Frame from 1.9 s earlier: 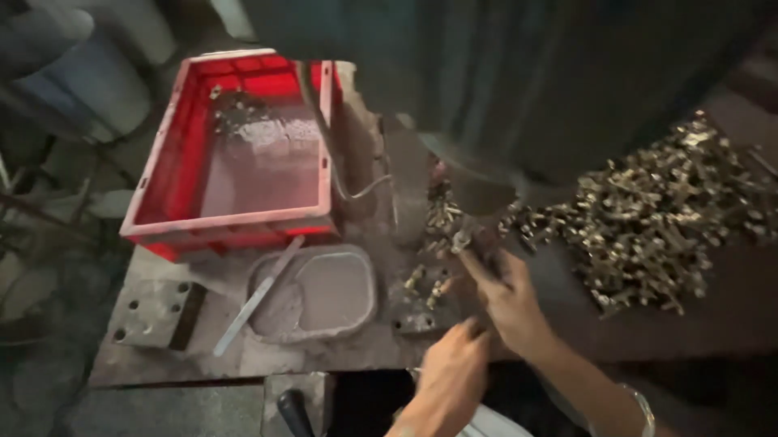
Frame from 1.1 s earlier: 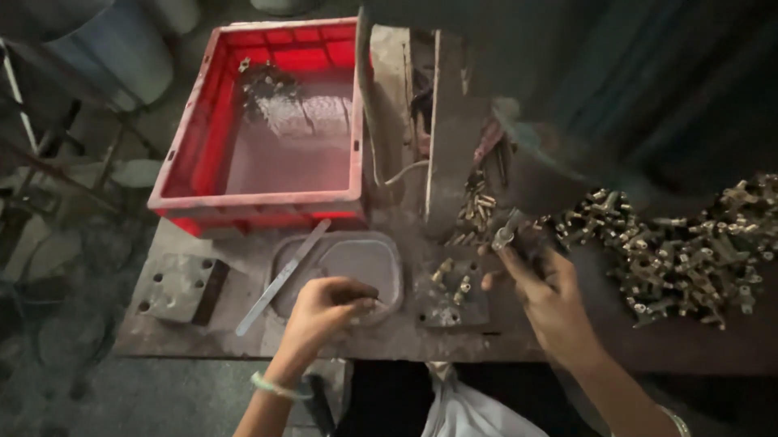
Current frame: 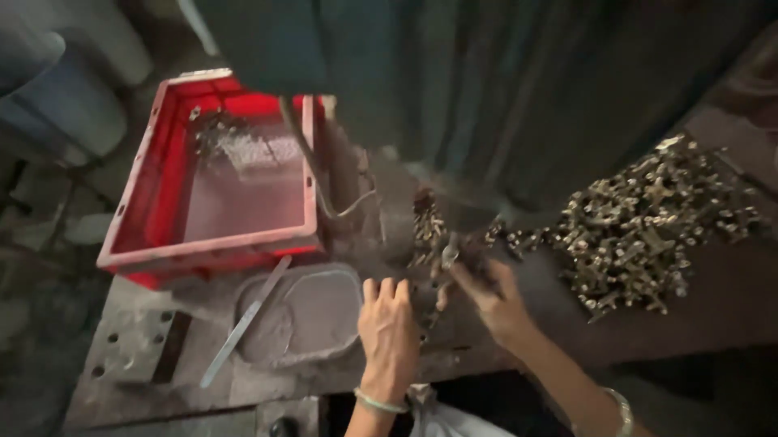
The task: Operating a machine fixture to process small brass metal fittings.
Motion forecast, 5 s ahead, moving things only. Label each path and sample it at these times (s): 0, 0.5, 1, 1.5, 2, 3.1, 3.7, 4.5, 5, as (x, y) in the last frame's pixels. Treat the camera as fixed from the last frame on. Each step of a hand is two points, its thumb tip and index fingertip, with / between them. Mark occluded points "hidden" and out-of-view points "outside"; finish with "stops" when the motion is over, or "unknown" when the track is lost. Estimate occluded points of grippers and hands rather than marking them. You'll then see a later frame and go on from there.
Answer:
dark hand-held gripping tool: (475, 263) (475, 266) (472, 299) (471, 284) (471, 267) (478, 246) (474, 243) (474, 258) (474, 252)
cross-shaped brass piece: hidden (415, 340) (410, 316) (405, 291) stops
brass valve fitting: (450, 254) (451, 259) (448, 301) (378, 314) hidden hidden hidden hidden hidden
brass valve fitting: (430, 320) (430, 320) (430, 320) (430, 320) (450, 249) hidden (452, 244) stops
brass valve fitting: hidden hidden hidden hidden hidden (483, 362) (457, 338) (423, 306) (423, 306)
left hand: (401, 312)/(404, 291) (413, 349)/(397, 326) (420, 322)/(429, 292) (347, 330)/(353, 314) (453, 272)/(440, 245) (477, 368)/(475, 364) (422, 332)/(419, 294) (342, 327)/(348, 310) (344, 328)/(347, 321)
right hand: (454, 268)/(443, 261) (456, 270)/(443, 270) (455, 310)/(443, 298) (485, 345)/(478, 326) (453, 287)/(442, 276) (458, 267)/(446, 266) (460, 264)/(443, 262) (457, 260)/(445, 250) (461, 261)/(448, 253)

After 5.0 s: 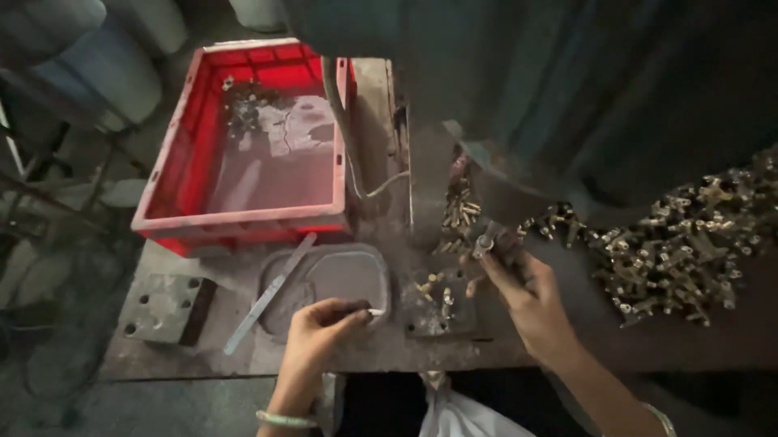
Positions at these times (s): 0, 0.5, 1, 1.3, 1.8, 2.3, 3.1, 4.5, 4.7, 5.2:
dark hand-held gripping tool: (506, 248) (507, 245) (504, 245) (503, 248) (504, 251) (491, 287) (475, 287) (497, 245) (507, 256) (501, 240)
cross-shaped brass piece: (428, 286) (428, 286) (427, 296) (426, 302) (432, 321) hidden hidden (421, 292) stops
brass valve fitting: (485, 242) (485, 235) (480, 235) (480, 240) (478, 240) (465, 281) hidden hidden hidden hidden
brass valve fitting: (447, 303) (447, 303) (447, 303) (447, 303) (447, 303) (447, 303) (452, 283) (475, 240) (484, 247) (476, 241)
brass valve fitting: hidden hidden hidden hidden hidden hidden hidden (514, 330) (491, 323) (443, 309)
small brass pin: (374, 312) (441, 314) hidden hidden hidden hidden hidden hidden hidden hidden
left hand: (364, 314)/(368, 306) (445, 332)/(438, 322) (433, 287)/(431, 265) (428, 314)/(420, 291) (428, 325)/(415, 299) (430, 277)/(441, 250) (457, 304)/(449, 279) (503, 349)/(503, 323) (462, 333)/(476, 303) (496, 259)/(497, 245)
right hand: (491, 256)/(477, 246) (488, 254)/(475, 247) (485, 251)/(474, 248) (481, 254)/(468, 251) (484, 251)/(470, 250) (475, 281)/(468, 263) (481, 308)/(474, 289) (487, 259)/(471, 250) (484, 257)/(469, 246) (482, 255)/(469, 251)

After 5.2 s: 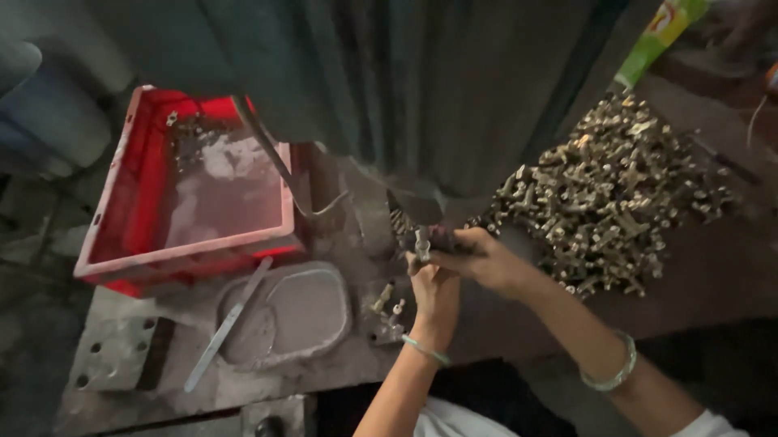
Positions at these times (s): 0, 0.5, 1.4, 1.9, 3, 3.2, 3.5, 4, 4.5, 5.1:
dark hand-held gripping tool: (450, 240) (455, 242) (448, 257) (444, 252) (447, 250) (447, 252) (449, 260) (454, 285) (451, 287) (446, 289)
brass valve fitting: (422, 244) (427, 242) (424, 252) (420, 246) (424, 241) (423, 244) (425, 251) (430, 280) (364, 311) hidden
small brass pin: hidden hidden (319, 341) (383, 331) hidden hidden hidden hidden hidden hidden
left hand: (453, 259)/(453, 245) (473, 328)/(473, 310) (307, 342)/(313, 331) (380, 346)/(374, 335) (402, 323)/(385, 283) (389, 319)/(377, 288) (384, 317)/(373, 300) (399, 307)/(410, 280) (346, 335)/(348, 317) (408, 285)/(401, 276)
right hand: (433, 257)/(422, 255) (434, 265)/(422, 262) (427, 267)/(416, 266) (425, 263)/(416, 259) (424, 260)/(416, 257) (427, 263)/(420, 260) (429, 262)/(419, 261) (446, 294)/(434, 275) (475, 378)/(470, 361) (437, 315)/(423, 289)

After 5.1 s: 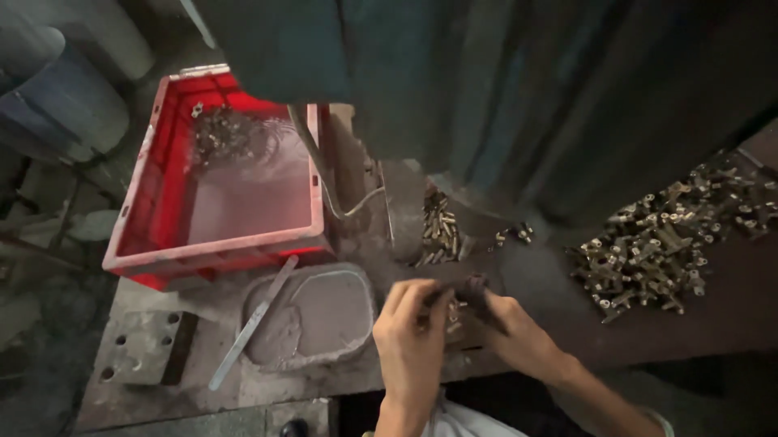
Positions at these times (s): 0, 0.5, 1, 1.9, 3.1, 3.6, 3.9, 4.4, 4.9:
dark hand-held gripping tool: (477, 297) (479, 287) (484, 277) (487, 279) (481, 256) (487, 242) (494, 243) (489, 244) (495, 268)
brass valve fitting: (453, 312) (454, 283) (463, 277) hidden (469, 248) (467, 254) (473, 247) (465, 247) (472, 257)
brass valve fitting: hidden hidden hidden hidden hidden (526, 371) (515, 364) (492, 347) (457, 323)
left hand: (446, 294)/(438, 285) (456, 290)/(444, 272) (467, 294)/(455, 261) (634, 301)/(656, 251) (622, 311)/(637, 291) (514, 377)/(510, 371) (477, 343)/(487, 316) (475, 320)/(474, 305) (357, 346)/(367, 326)
right hand: (467, 325)/(453, 297) (469, 308)/(461, 287) (471, 295)/(463, 269) (463, 276)/(452, 266) (462, 266)/(449, 261) (475, 264)/(459, 260) (478, 263)/(459, 259) (474, 266)/(455, 258) (474, 269)/(464, 266)

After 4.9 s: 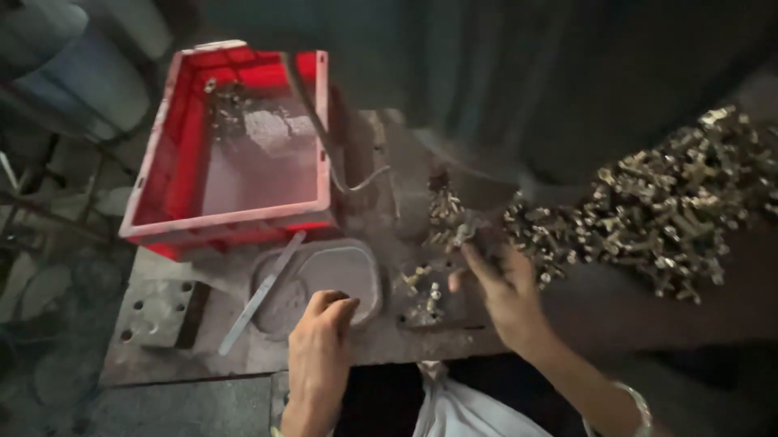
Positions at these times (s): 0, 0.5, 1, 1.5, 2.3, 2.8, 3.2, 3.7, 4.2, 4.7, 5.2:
dark hand-held gripping tool: (489, 246) (487, 240) (488, 240) (485, 244) (487, 238) (480, 251) (485, 246) (492, 263) (451, 278) (488, 247) (470, 265)
cross-shaped brass piece: (415, 278) (415, 278) (415, 278) (415, 278) (423, 313) (422, 280) (422, 239) (421, 260) (420, 275) stops
brass valve fitting: (463, 234) (463, 229) (464, 231) (461, 232) (462, 227) (458, 247) (462, 237) (468, 260) (249, 141) hidden hidden
brass valve fitting: (434, 299) (434, 299) (434, 299) (434, 299) (434, 299) (434, 299) (434, 299) (434, 299) (423, 294) (461, 219) (468, 229)
small brass pin: hidden (358, 305) (425, 323) hidden hidden hidden hidden hidden hidden hidden hidden
left hand: (350, 320)/(360, 301) (355, 304)/(354, 291) (419, 334)/(413, 325) (423, 313)/(414, 306) (418, 326)/(407, 301) (436, 282)/(443, 251) (409, 260)/(390, 219) (411, 282)/(418, 256) (323, 268)/(313, 240) (460, 250)/(450, 223) (520, 273)/(525, 255)
right hand: (467, 247)/(458, 244) (468, 249)/(455, 241) (465, 248)/(454, 243) (464, 248)/(455, 245) (468, 245)/(456, 240) (471, 273)/(462, 258) (466, 261)/(457, 254) (472, 290)/(464, 277) (479, 317)/(466, 303) (474, 257)/(465, 237) (436, 286)/(432, 260)

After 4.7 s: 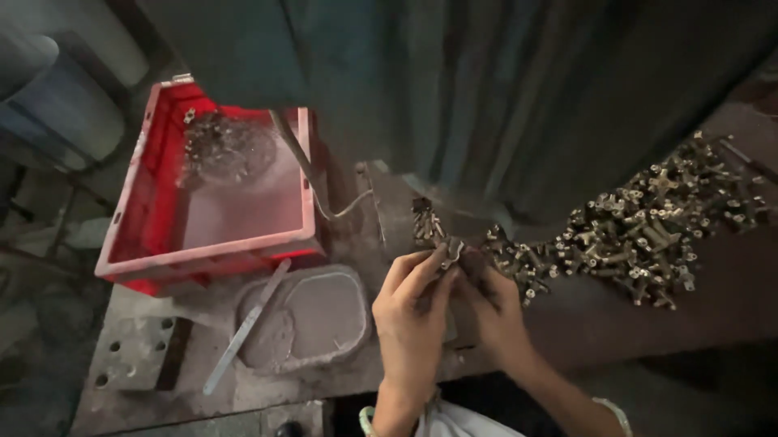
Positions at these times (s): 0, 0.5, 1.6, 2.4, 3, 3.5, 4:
dark hand-held gripping tool: (474, 267) (458, 286) (423, 248) (428, 230) stops
brass valve fitting: (451, 252) (449, 259) (466, 247) (461, 249) (447, 254) (442, 258) (440, 253)
brass valve fitting: hidden hidden (484, 342) (425, 311) stops
small brass pin: hidden hidden hidden hidden hidden (353, 329) (419, 335)
left hand: (448, 273)/(437, 248) (506, 291)/(510, 272) (481, 360)/(476, 338) (471, 313)/(468, 297) (333, 324)/(337, 315) (348, 328)/(345, 319) (418, 352)/(411, 344)
right hand: (461, 278)/(451, 258) (426, 308)/(421, 282) (420, 271)/(433, 266) (399, 261)/(415, 281) (426, 237)/(445, 259) (423, 240)/(443, 269) (421, 242)/(438, 266)

